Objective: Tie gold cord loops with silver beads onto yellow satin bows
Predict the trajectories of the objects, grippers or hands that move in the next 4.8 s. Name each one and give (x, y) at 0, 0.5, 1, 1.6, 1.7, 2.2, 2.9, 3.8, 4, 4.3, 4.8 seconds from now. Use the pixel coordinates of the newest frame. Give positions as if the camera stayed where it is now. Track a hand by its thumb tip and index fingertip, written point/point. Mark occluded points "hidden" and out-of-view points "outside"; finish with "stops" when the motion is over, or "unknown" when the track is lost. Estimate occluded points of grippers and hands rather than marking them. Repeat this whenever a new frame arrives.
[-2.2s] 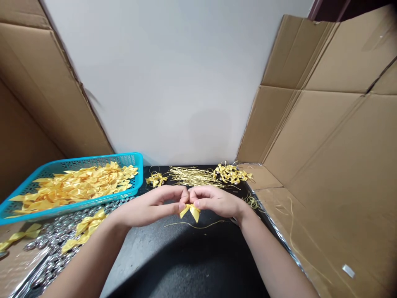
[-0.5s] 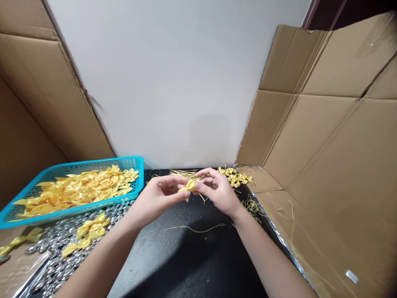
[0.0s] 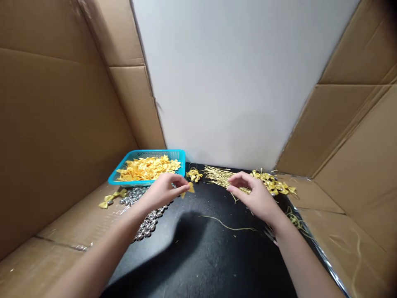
yellow satin bow: (187, 189) (167, 198) stops
yellow satin bow: hidden hidden hidden (226, 172) (228, 176) (230, 185) (227, 198) (226, 203) (226, 206) (224, 209) (226, 212)
left hand: (192, 187)/(188, 194) (160, 172)/(159, 170) (168, 163)/(167, 159) (223, 167)/(220, 170) (227, 172)/(223, 174) (227, 180)/(226, 181) (227, 194)/(228, 199) (224, 198)/(222, 203) (225, 200)/(219, 205) (225, 205)/(217, 210) (231, 202)/(218, 208)
right hand: (228, 187)/(229, 185) (230, 184)/(231, 186) (233, 183)/(232, 185) (237, 176)/(232, 176) (234, 179)/(232, 182) (236, 181)/(231, 178) (232, 197)/(236, 202) (229, 202)/(236, 206) (227, 203)/(234, 208) (226, 212)/(232, 212) (230, 217)/(239, 214)

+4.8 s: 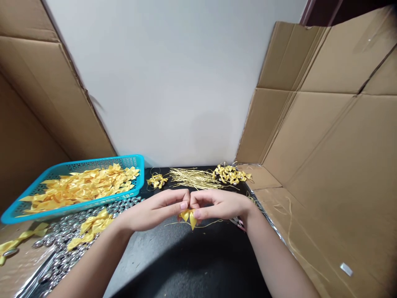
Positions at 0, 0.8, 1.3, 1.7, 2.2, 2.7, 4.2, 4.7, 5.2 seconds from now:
yellow satin bow: (189, 216) (190, 209) (190, 192) (190, 186) (189, 184) (189, 184) (190, 177) (189, 184) (188, 184)
left hand: (192, 205)/(180, 215) (192, 203)/(183, 207) (186, 187)/(185, 186) (191, 189)/(188, 181) (191, 189)/(185, 180) (189, 184)/(187, 187) (185, 178)/(185, 185) (191, 183)/(189, 191) (187, 180)/(189, 187)
right hand: (193, 220)/(202, 214) (194, 212)/(205, 207) (194, 199)/(201, 193) (193, 192)/(193, 183) (191, 184)/(194, 186) (188, 184)/(194, 183) (186, 186)/(187, 188) (188, 194)/(192, 200) (192, 185)/(194, 195)

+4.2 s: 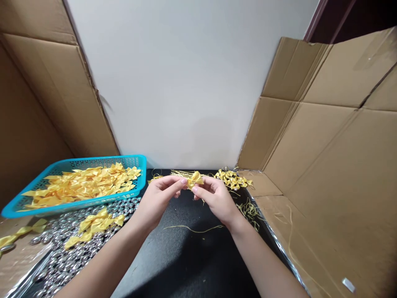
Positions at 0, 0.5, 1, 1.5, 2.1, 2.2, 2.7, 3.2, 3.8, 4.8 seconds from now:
yellow satin bow: (194, 180) (191, 188) (190, 187) (194, 193) (193, 190) (192, 190) (190, 185) (193, 186) (193, 191) (189, 189)
left hand: (189, 181)/(189, 188) (195, 187)/(192, 194) (191, 183)/(192, 190) (197, 190)/(196, 194) (196, 188)/(190, 196) (196, 187)/(189, 195) (193, 184)/(185, 190) (195, 184)/(191, 192) (195, 198)/(192, 191) (194, 182)/(188, 194)
right hand: (190, 189)/(191, 191) (191, 197)/(194, 203) (195, 189)/(197, 198) (196, 183)/(193, 188) (199, 177)/(196, 187) (196, 178)/(197, 191) (196, 178)/(198, 194) (191, 189)/(194, 203) (195, 190)/(201, 204) (191, 190)/(199, 204)

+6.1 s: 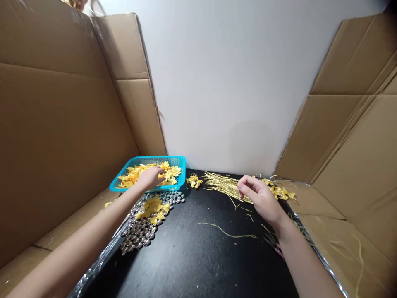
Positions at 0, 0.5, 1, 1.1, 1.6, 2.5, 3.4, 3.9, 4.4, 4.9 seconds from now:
yellow satin bow: hidden (171, 163) (233, 176) (234, 177) (222, 191) (223, 188) (222, 190) (221, 201) (223, 205) (223, 205)
left hand: (166, 178)/(165, 175) (177, 165)/(174, 166) (235, 180)/(230, 187) (234, 180)/(230, 183) (229, 194)/(223, 201) (224, 190)/(223, 193) (221, 187)/(222, 180) (215, 199)/(215, 202) (217, 203)/(214, 208) (220, 204)/(216, 210)
right hand: (236, 184)/(241, 195) (231, 185)/(235, 194) (236, 180)/(231, 188) (238, 180)/(232, 188) (238, 192)/(224, 186) (226, 189)/(225, 192) (226, 192)/(229, 191) (229, 200)/(225, 204) (228, 203)/(224, 206) (227, 204)/(227, 206)

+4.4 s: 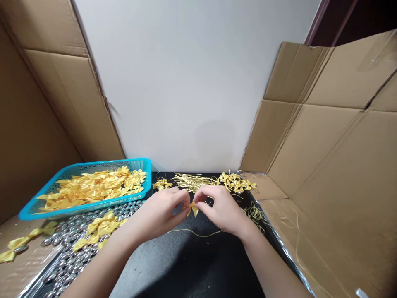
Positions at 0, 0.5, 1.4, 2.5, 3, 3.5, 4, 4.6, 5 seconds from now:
yellow satin bow: (193, 209) (194, 208) (188, 223) (193, 217) (193, 208) (193, 205) (198, 190) stops
left hand: (187, 207)/(184, 213) (190, 208)/(185, 215) (192, 214)/(183, 222) (194, 205)/(188, 214) (192, 197)/(187, 208) (194, 193)/(188, 204) (191, 189)/(188, 197) (193, 189)/(191, 199) (195, 193)/(192, 200)
right hand: (198, 205)/(195, 209) (198, 206)/(198, 208) (191, 222)/(197, 224) (195, 215)/(203, 215) (196, 210)/(202, 212) (197, 206)/(203, 210) (188, 201)/(200, 185) (192, 204)/(200, 186) (192, 197)/(197, 197)

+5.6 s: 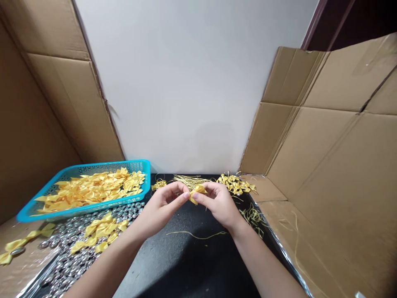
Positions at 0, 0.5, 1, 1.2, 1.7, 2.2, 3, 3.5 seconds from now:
yellow satin bow: (197, 193) (193, 190) (193, 198) (191, 199) (185, 230) (180, 264) stops
thin gold cord: (197, 238) (197, 238) (197, 238) (197, 238) (197, 238) (197, 238) (193, 235) (180, 218)
left hand: (192, 193)/(189, 198) (190, 194)/(189, 189) (194, 194)/(190, 202) (194, 195)/(190, 203) (189, 228)/(185, 237) (177, 260)/(181, 253) (174, 226)/(170, 234) (179, 218)/(184, 211)
right hand: (189, 198)/(194, 198) (189, 199)/(190, 196) (192, 200)/(196, 205) (194, 200)/(196, 206) (218, 189)/(217, 192) (190, 227)/(190, 220) (198, 230)/(197, 226) (176, 218)/(176, 221)

